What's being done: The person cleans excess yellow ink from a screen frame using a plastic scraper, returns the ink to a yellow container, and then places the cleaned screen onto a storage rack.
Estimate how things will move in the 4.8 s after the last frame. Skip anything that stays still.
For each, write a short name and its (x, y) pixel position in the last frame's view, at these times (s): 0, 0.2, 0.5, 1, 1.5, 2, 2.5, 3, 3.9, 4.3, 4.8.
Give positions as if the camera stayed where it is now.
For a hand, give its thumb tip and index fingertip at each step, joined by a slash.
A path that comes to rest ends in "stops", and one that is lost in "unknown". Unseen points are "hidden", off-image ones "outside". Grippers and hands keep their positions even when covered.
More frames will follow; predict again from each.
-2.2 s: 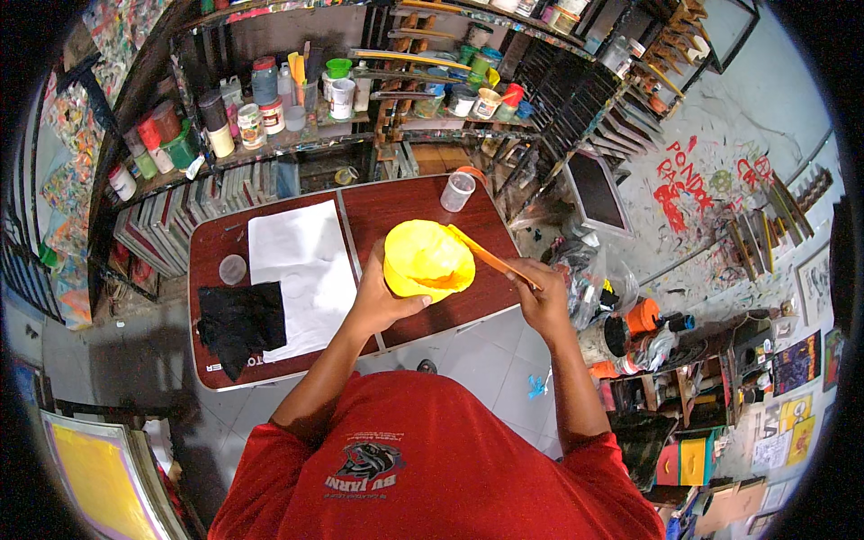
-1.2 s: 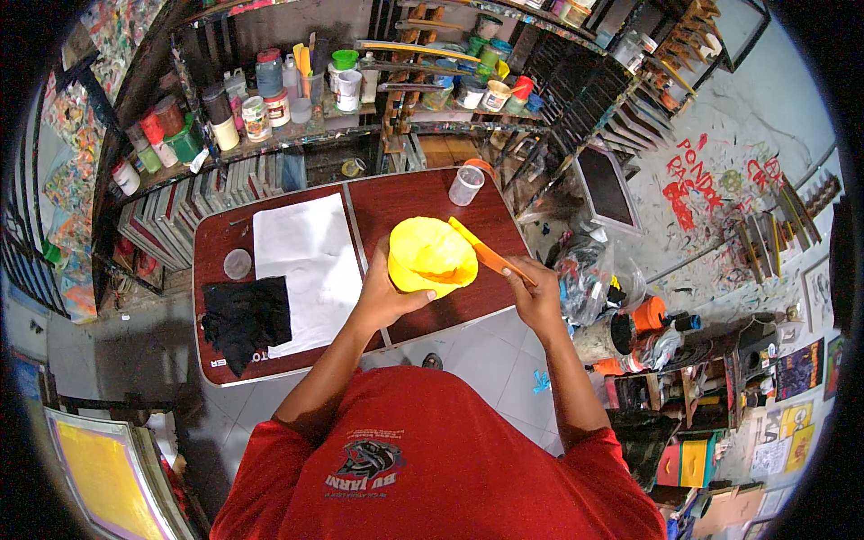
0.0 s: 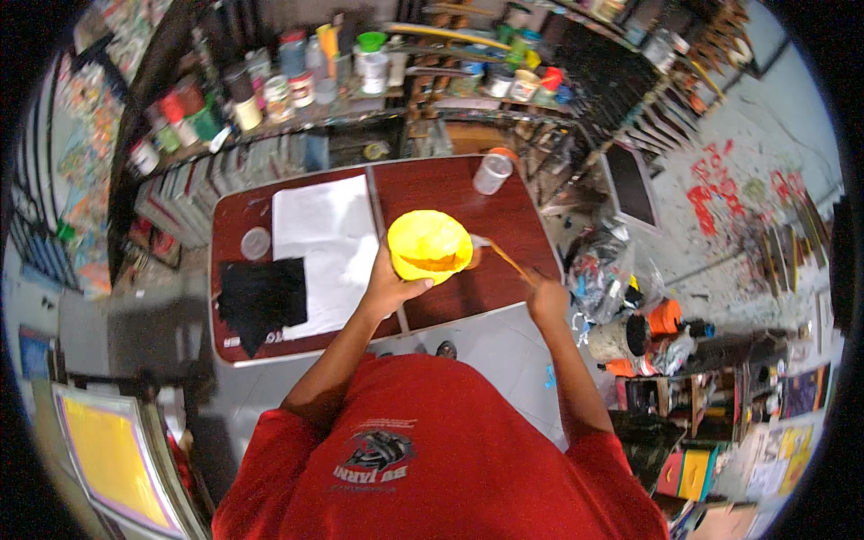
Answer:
yellow ink container: (429, 246) (376, 276) (335, 300) (439, 232) (604, 236) (615, 196) (622, 111) (589, 94) (500, 42) (479, 52) (493, 44)
orange plastic scraper: (510, 262) (520, 301) (541, 341) (580, 359) (635, 353) (654, 319) (652, 336) (673, 297) hidden hidden hidden
left hand: (433, 278)/(409, 230) (387, 298)/(362, 264) (346, 320)/(325, 298) (417, 263)/(410, 231) (573, 255)/(561, 236) (595, 214)/(581, 195) (612, 122)/(594, 105) (579, 103)/(563, 92) (504, 46)/(484, 43) (483, 62)/(461, 54) (492, 57)/(468, 51)
right hand: (529, 282)/(527, 272) (532, 317)/(533, 311) (547, 355)/(545, 350) (580, 369)/(579, 366) (636, 363)/(634, 359) (656, 328)/(653, 326) (657, 313)/(654, 313) (650, 243)/(646, 243) (632, 219)/(630, 223) (630, 215)/(627, 220) (635, 227)/(632, 231)

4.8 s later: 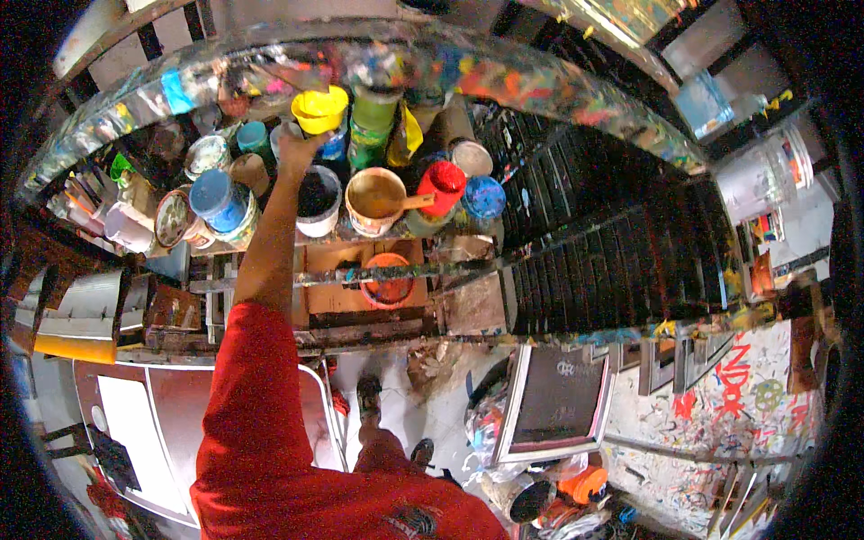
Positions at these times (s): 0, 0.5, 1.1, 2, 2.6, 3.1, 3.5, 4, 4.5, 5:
orange plastic scraper: hidden (551, 523) (539, 517) outside (598, 453) (602, 439) (600, 439) (602, 422) stops
black and pink screen frame: (560, 398) (560, 398) (560, 398) (560, 398) (560, 398) (560, 398) (574, 388) (573, 373) stops
left hand: (327, 135)/(292, 121) (380, 365)/(371, 355) (398, 493)/(395, 490) outside/(360, 539) (444, 426)/(436, 418) (463, 419)/(446, 414) (455, 437)/(445, 430) (460, 419)/(448, 407) (456, 416)/(449, 407) (472, 418)/(462, 410)
right hand: (536, 461)/(532, 460) (552, 523)/(549, 520) (538, 525)/(537, 520) outside (598, 464)/(596, 456) (607, 447)/(602, 439) (606, 448)/(601, 439) (606, 432)/(602, 425) stops

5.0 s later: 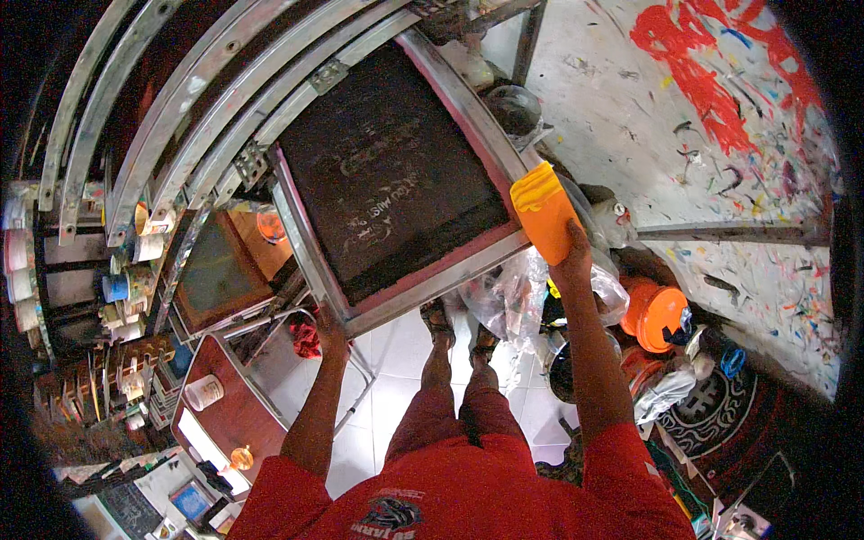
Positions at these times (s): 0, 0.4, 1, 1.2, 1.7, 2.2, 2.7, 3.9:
orange plastic scraper: (545, 212) (551, 207) (618, 315) (621, 330) (589, 322) (542, 315) (640, 265) hidden
left hand: (322, 306)/(330, 299) (335, 307)/(336, 297) (281, 322)/(294, 315) (243, 319)/(261, 312) (323, 386)/(333, 370) (348, 424)/(358, 415) (191, 384)/(209, 364) (67, 157)/(78, 178)
right hand: (573, 223)/(559, 210) (571, 219)/(559, 209) (596, 335)/(620, 320) (601, 358)/(626, 345) (585, 351)/(586, 332) (577, 335)/(557, 310) (648, 298)/(627, 279) unknown

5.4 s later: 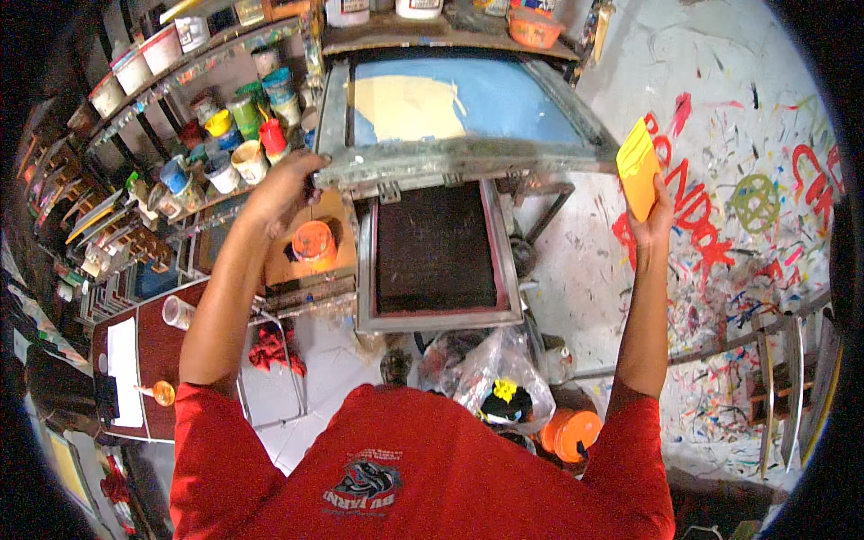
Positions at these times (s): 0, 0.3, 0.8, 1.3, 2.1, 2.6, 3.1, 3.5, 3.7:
orange plastic scraper: (639, 169) (640, 164) (630, 135) (601, 102) (592, 100) (599, 108) (591, 101) (606, 118) (605, 136)
blue screen frame with cream patch: (452, 105) (457, 114) (456, 95) (444, 75) stops
left hand: (324, 159)/(326, 163) (315, 154)/(322, 164) (318, 118)/(325, 130) (330, 93)/(330, 107) (336, 100)/(319, 91) (335, 106)/(322, 103) (336, 97)/(322, 95) (311, 102)/(322, 113) (303, 123)/(319, 132)
right hand: (656, 175)/(643, 160) (658, 175)/(645, 161) (648, 146)/(637, 133) (615, 114)/(604, 103) (608, 108)/(599, 102) (613, 117)/(603, 107) (608, 109)/(597, 100) (614, 127)/(603, 115) (613, 147)/(604, 133)

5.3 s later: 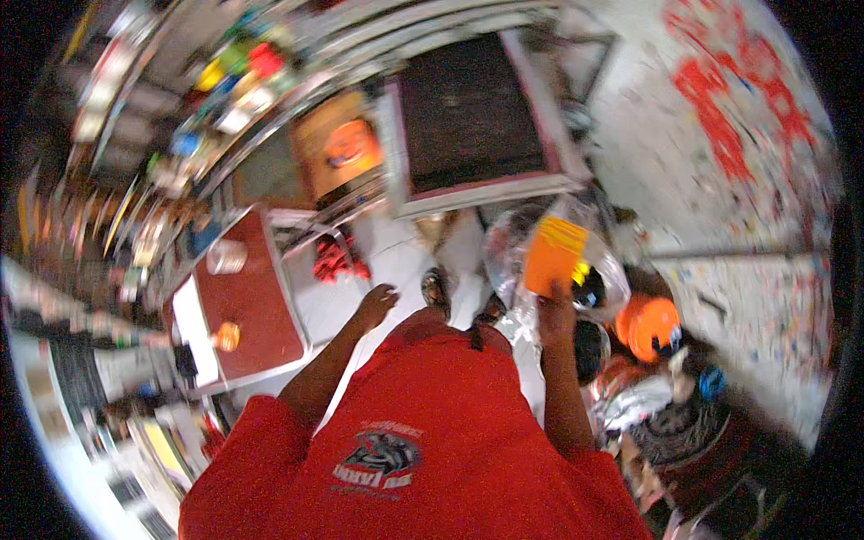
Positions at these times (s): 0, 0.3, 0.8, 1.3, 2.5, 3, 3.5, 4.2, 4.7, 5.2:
orange plastic scraper: (555, 256) (491, 272) (322, 301) (232, 285) (215, 265) stops
left hand: (397, 296)/(396, 291) (366, 342)/(362, 336) (325, 434)/(330, 438) (318, 421)/(322, 418) (331, 449)/(337, 447) (328, 428)/(332, 429) (335, 403)/(332, 398) (329, 373)/(331, 372) (341, 324)/(347, 322) (374, 198)/(383, 202)
right hand: (547, 284)/(551, 273) (507, 297)/(508, 283) (349, 314)/(352, 307) (253, 289)/(256, 284) (263, 273)/(274, 269) (423, 328)/(421, 320) (427, 332)/(425, 328) (504, 386)/(504, 382) (541, 344)/(541, 340) (584, 174)/(586, 178)

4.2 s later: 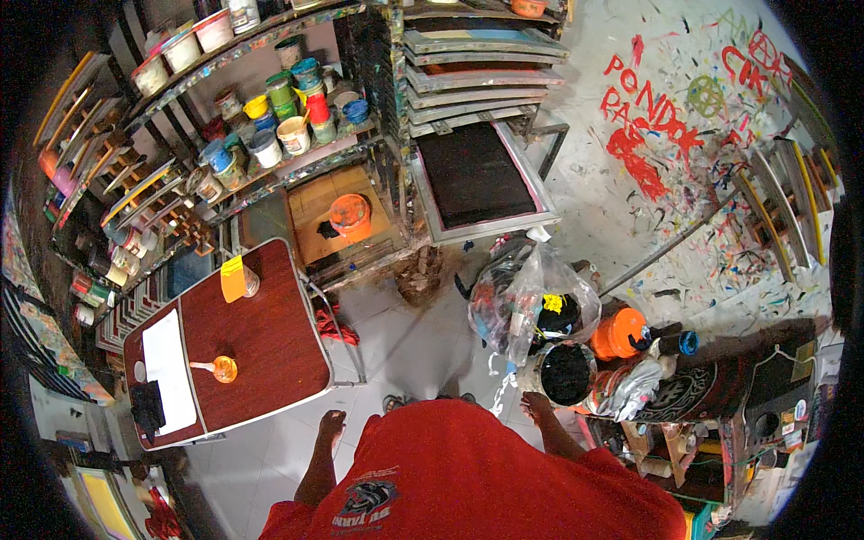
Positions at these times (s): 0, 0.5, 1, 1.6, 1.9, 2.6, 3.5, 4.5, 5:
black and pink screen frame: (477, 175) (477, 175) (477, 175) (486, 189) (495, 218) (441, 309) (201, 505) outside hidden
left hand: (344, 413)/(343, 415) (364, 353)/(369, 354) (404, 236)/(407, 243) (426, 252)/(426, 264) (431, 293)/(432, 305) (368, 425)/(376, 430) outside outside outside
right hand: (526, 393)/(523, 393) (546, 354)/(544, 352) (558, 216)/(558, 221) (558, 221)/(559, 230) (574, 260)/(576, 267) (566, 375)/(565, 375) (308, 413)/(311, 398) (142, 494)/(152, 491) (102, 469)/(113, 466)

